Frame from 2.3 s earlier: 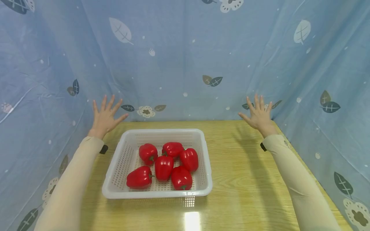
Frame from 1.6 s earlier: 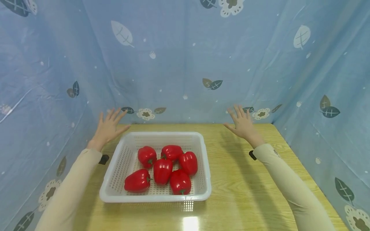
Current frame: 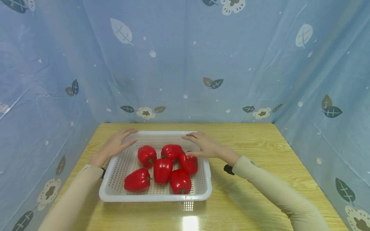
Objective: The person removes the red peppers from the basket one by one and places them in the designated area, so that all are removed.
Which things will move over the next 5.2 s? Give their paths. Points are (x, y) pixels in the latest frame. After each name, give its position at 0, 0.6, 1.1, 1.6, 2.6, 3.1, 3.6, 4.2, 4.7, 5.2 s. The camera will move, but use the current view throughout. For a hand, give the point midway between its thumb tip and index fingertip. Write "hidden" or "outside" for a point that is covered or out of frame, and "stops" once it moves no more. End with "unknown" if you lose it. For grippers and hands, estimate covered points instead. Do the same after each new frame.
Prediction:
red bell pepper: (189, 162) (189, 162) (188, 163) (188, 163) (189, 164) (189, 161) (190, 154) (195, 144) (205, 138) (218, 135)
right hand: (185, 146) (182, 161) (183, 164) (185, 166) (187, 164) (187, 160) (189, 153) (197, 143) (209, 136) (223, 133)

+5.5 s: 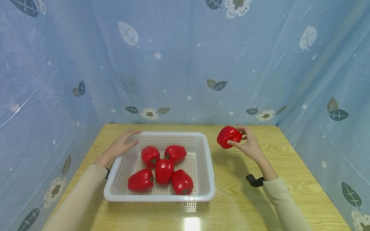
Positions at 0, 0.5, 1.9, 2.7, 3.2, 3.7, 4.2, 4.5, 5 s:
red bell pepper: (229, 137) (240, 142) (261, 152) stops
right hand: (234, 136) (245, 140) (267, 150) (270, 149) (270, 148) (268, 150) (268, 147) (267, 144) (257, 137)

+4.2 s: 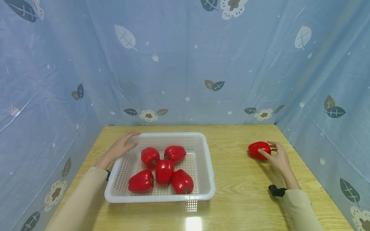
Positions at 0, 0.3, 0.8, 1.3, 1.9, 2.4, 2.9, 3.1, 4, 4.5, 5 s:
right hand: (266, 146) (266, 143) (255, 136) (239, 133) (220, 134) (203, 137) (193, 139) (189, 140) (178, 147) (175, 151) (173, 154)

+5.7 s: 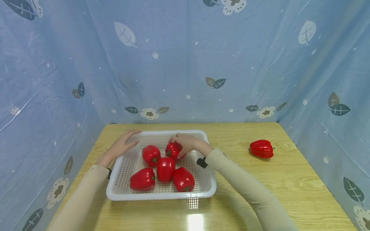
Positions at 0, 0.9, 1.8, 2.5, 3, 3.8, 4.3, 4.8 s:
red bell pepper: (175, 150) (180, 140) (191, 131) (204, 127) (216, 128) (228, 136) (235, 142) (239, 147)
right hand: (174, 151) (180, 140) (193, 130) (208, 127) (220, 126) (231, 134) (239, 139) (242, 144)

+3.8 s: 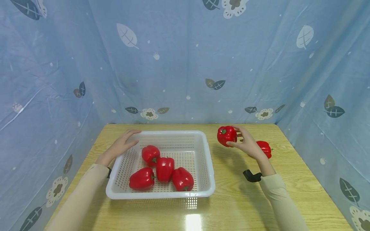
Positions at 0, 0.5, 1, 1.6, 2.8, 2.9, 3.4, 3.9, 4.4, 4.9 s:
red bell pepper: (227, 136) (234, 142) (238, 147) (239, 150) stops
right hand: (231, 135) (238, 140) (241, 144) (242, 146) (241, 143) (240, 142) (228, 138) (215, 137) (202, 140) (187, 138)

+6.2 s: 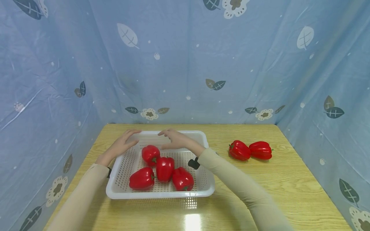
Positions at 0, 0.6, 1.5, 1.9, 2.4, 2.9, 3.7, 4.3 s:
red bell pepper: (151, 155) (151, 155) (151, 155) (151, 155) (150, 153) (151, 151) (156, 144) (167, 136)
right hand: (159, 142) (153, 150) (149, 153) (148, 154) (148, 153) (148, 151) (155, 141) (166, 134)

